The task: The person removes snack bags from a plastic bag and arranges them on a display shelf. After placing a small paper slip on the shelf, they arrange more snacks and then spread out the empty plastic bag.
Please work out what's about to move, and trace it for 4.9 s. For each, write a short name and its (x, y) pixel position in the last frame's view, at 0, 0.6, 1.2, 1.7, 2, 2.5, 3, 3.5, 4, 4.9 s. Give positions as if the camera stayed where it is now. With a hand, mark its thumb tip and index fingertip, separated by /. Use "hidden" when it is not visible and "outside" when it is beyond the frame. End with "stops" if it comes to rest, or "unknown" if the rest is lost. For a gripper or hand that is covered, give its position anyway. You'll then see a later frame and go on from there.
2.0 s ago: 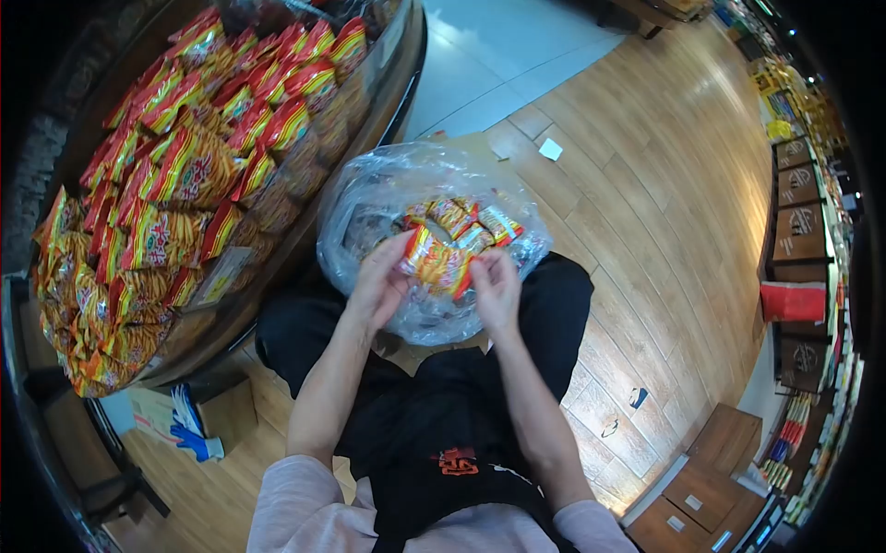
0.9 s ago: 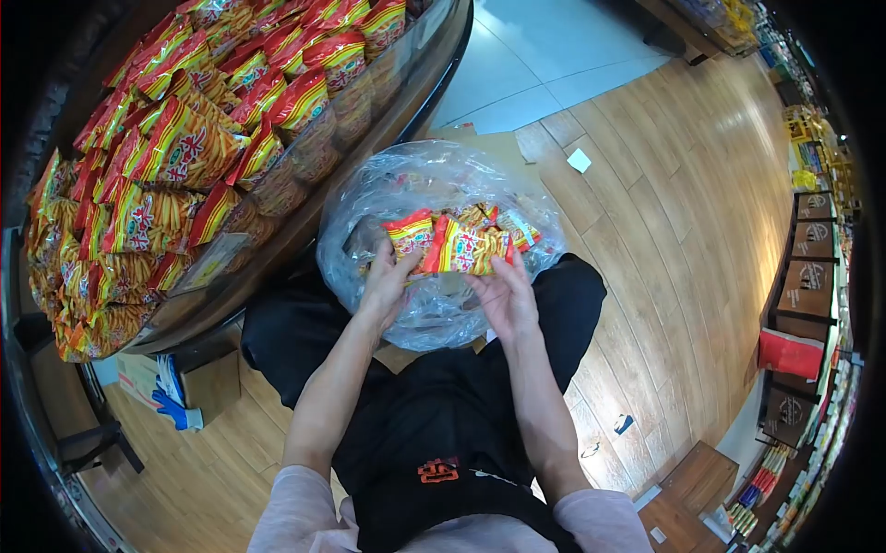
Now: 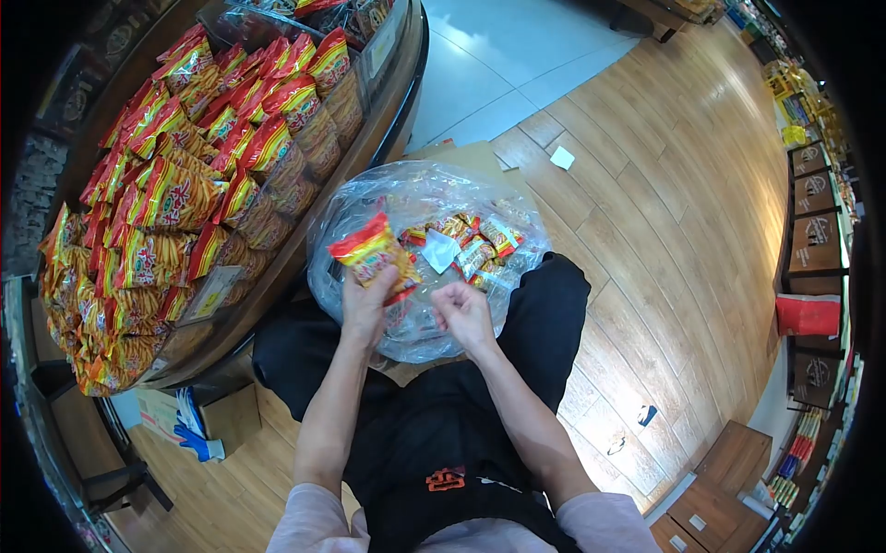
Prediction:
red and yellow snack bag: (365, 247) (374, 255) (403, 256) (409, 247) (400, 238) (237, 85) (186, 91) (195, 78) hidden hidden
red and yellow snack bag: (383, 267) (389, 276) (413, 265) (420, 259) (412, 255) (248, 102) (191, 102) (204, 85) hidden hidden
red and yellow snack bag: (473, 257) (472, 256) (426, 282) (430, 280) (422, 284) (257, 125) (195, 114) (208, 98) hidden hidden
left hand: (397, 269)/(381, 247) (392, 266)/(379, 250) (421, 279)/(396, 249) (419, 276)/(407, 243) (407, 270)/(382, 235) (242, 146)/(192, 106) (199, 165)/(134, 123) (198, 119)/(179, 86) (208, 132)/(171, 88) (202, 125)/(172, 70)
right hand: (436, 291)/(440, 295) (464, 264)/(497, 250) (422, 316)/(426, 282) (422, 303)/(451, 252) (413, 311)/(446, 235) (240, 202)/(233, 90) (204, 135)/(205, 39) (207, 149)/(231, 60) (169, 45)/(195, 42) (515, 132)/(482, 142)

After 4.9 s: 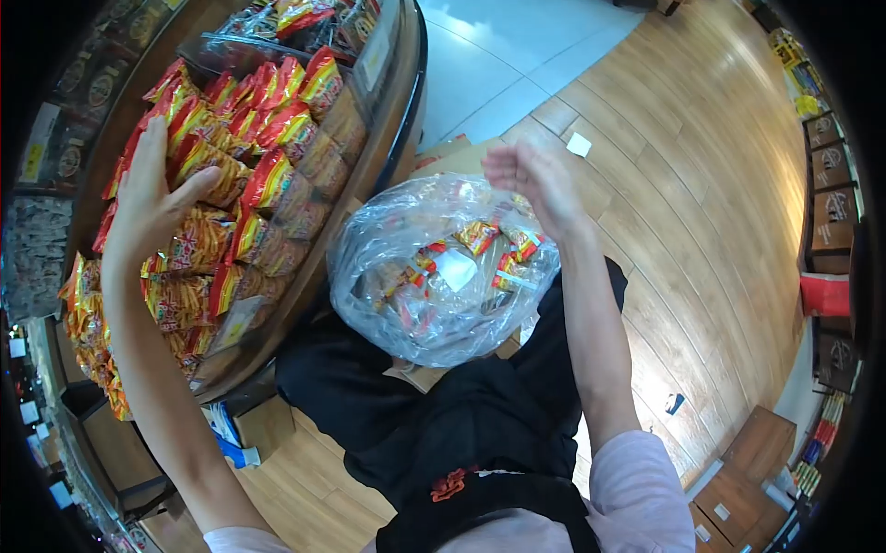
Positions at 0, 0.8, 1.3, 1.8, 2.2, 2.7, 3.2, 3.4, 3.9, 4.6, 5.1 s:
red and yellow snack bag: hidden (432, 260) (436, 275) (426, 276) (429, 267) (421, 259) (396, 230) (329, 283) (219, 193) (211, 171) (176, 115)
red and yellow snack bag: hidden (517, 239) (509, 231) (458, 262) (448, 287) (456, 287) (390, 276) (322, 337) (226, 240) (207, 190) (170, 110)
left hand: (199, 170)/(158, 119) (451, 299)/(453, 245) (426, 251)/(440, 253) (410, 255)/(418, 250) (408, 254)/(432, 243) (438, 270)/(434, 247) (388, 316)/(383, 245) (383, 349)/(300, 258) (298, 287)/(217, 260) (204, 240)/(146, 190) (220, 202)/(164, 157)
right hand: (523, 139)/(490, 150) (461, 294)/(447, 267) (522, 251)/(528, 226) (476, 278)/(476, 255) (471, 274)/(437, 286) (459, 284)/(454, 268) (401, 273)/(415, 201) (360, 319)/(322, 247) (234, 267)/(226, 183) (231, 206)/(229, 170) (183, 133)/(178, 125)

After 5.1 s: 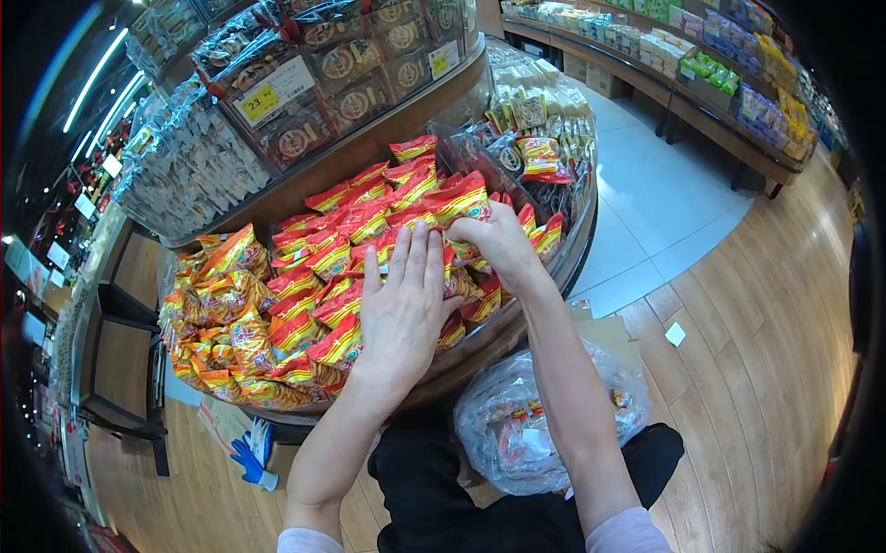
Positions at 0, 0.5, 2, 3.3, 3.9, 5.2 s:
red and yellow snack bag: (462, 205) (611, 286) (521, 426) (527, 472) (544, 450) (454, 159)
left hand: (455, 300)/(432, 235) (459, 299)/(444, 229) (526, 435)/(527, 427) (531, 495)/(515, 445) (97, 321)/(62, 311) (406, 162)/(416, 151)
right hand: (454, 226)/(446, 213) (603, 290)/(597, 259) (590, 434)/(592, 426) (527, 478)/(529, 455) (562, 435)/(540, 432) (446, 172)/(475, 146)

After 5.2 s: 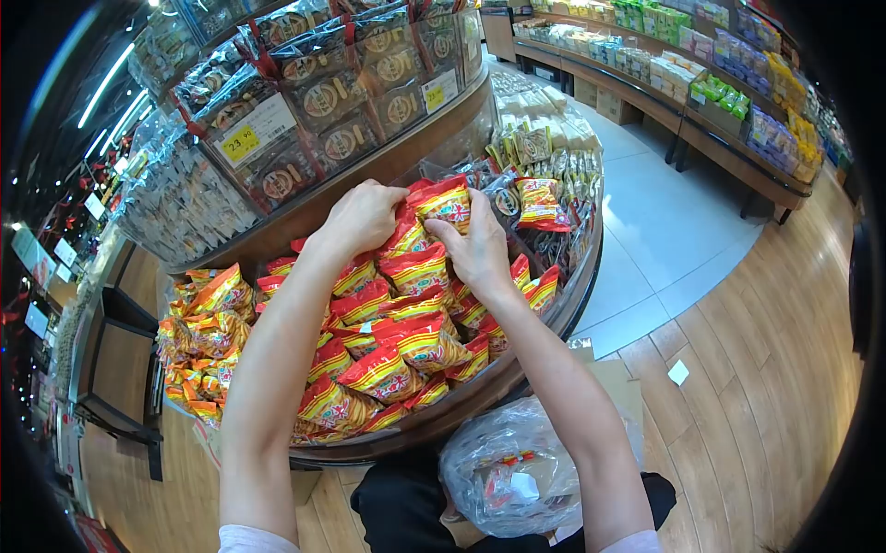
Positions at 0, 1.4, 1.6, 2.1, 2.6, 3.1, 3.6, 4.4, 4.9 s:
left hand: (393, 207)/(406, 194) (441, 206)/(430, 192) (440, 194)/(435, 187) (431, 187)/(429, 182) (427, 184)/(423, 178) (427, 179)/(420, 168) (418, 193)/(415, 181) (457, 281)/(454, 256) (522, 532)/(539, 516)
right hand: (433, 221)/(466, 191) (445, 246)/(465, 227) (440, 238)/(458, 217) (460, 246)/(467, 225) (458, 219)/(465, 217) (457, 223)/(460, 218) (498, 233)/(490, 220) (606, 451)/(603, 445) (593, 459)/(596, 449)

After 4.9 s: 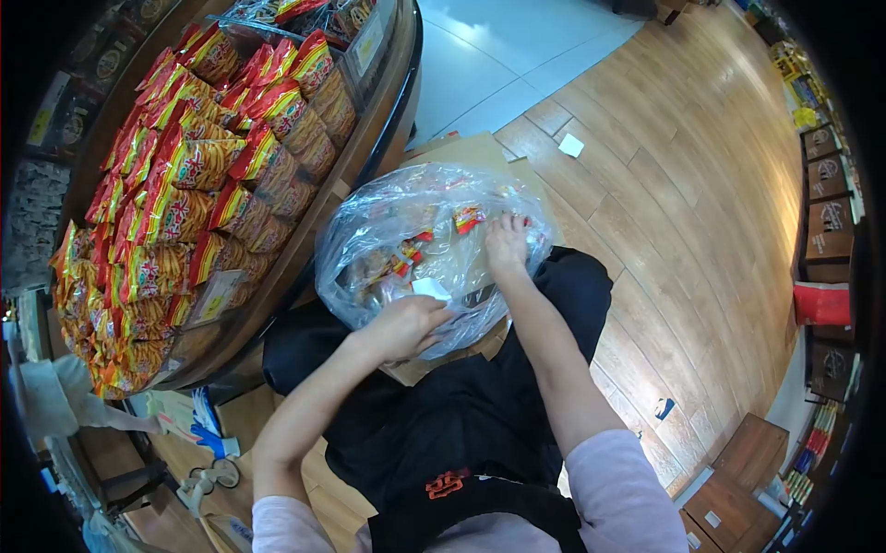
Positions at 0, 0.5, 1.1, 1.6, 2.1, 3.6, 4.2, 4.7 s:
red and yellow snack bag: (473, 218) (449, 257) (415, 260) (407, 259) (432, 243) (390, 263) (388, 255) (392, 245)
red and yellow snack bag: hidden (493, 222) (493, 236) (493, 245) (425, 279) (394, 271) (395, 262) (407, 263)
red and yellow snack bag: hidden hidden hidden hidden hidden (443, 276) (422, 274) (431, 280)
left hand: (437, 340)/(448, 315) (415, 313)/(411, 304) (420, 276)/(416, 263) (419, 274)/(402, 257) (412, 258)/(411, 258) (407, 267)/(386, 253) (413, 267)/(392, 254) (413, 277)/(389, 241)
right hand: (494, 239)/(495, 228) (468, 241)/(460, 233) (502, 221)/(508, 214) (491, 241)/(488, 238) (439, 276)/(435, 260) (459, 312)/(466, 273) (438, 303)/(454, 253) (429, 289)/(439, 259)

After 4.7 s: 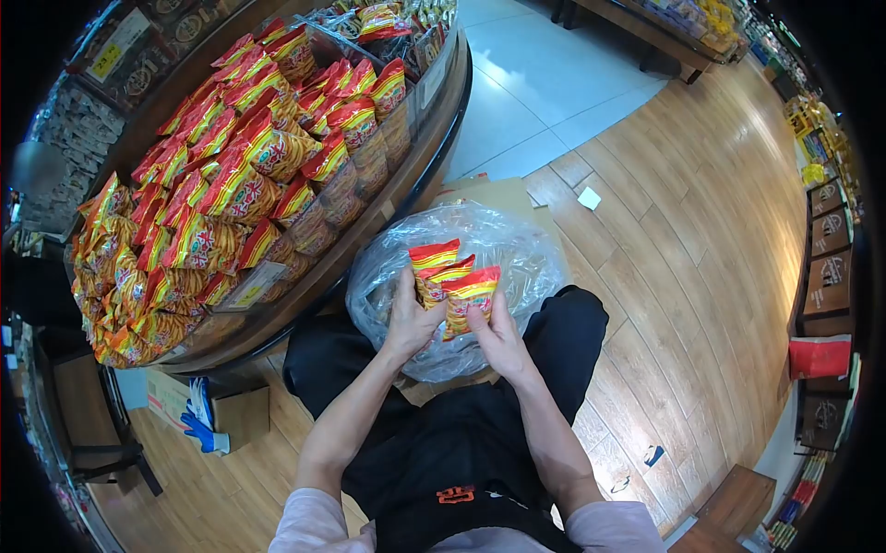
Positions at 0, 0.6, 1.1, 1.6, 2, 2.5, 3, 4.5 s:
red and yellow snack bag: (435, 267) (363, 128) (302, 36) (296, 42) (309, 60) hidden hidden hidden
red and yellow snack bag: (448, 283) (367, 163) (308, 45) (299, 55) (311, 70) hidden hidden hidden
red and yellow snack bag: (469, 301) (383, 199) (311, 45) (295, 62) (310, 74) stops
left hand: (448, 299)/(431, 263) (346, 205)/(361, 163) (278, 55)/(239, 29) (304, 98)/(274, 39) (315, 73)/(308, 42) (320, 69)/(309, 35) (293, 151)/(290, 80) (388, 217)/(398, 164)
right hand: (465, 310)/(474, 285) (369, 255)/(394, 94) (307, 74)/(344, 15) (278, 90)/(308, 36) (298, 100)/(322, 40) (331, 90)/(361, 39) (352, 139)/(328, 102) (469, 207)/(450, 135)

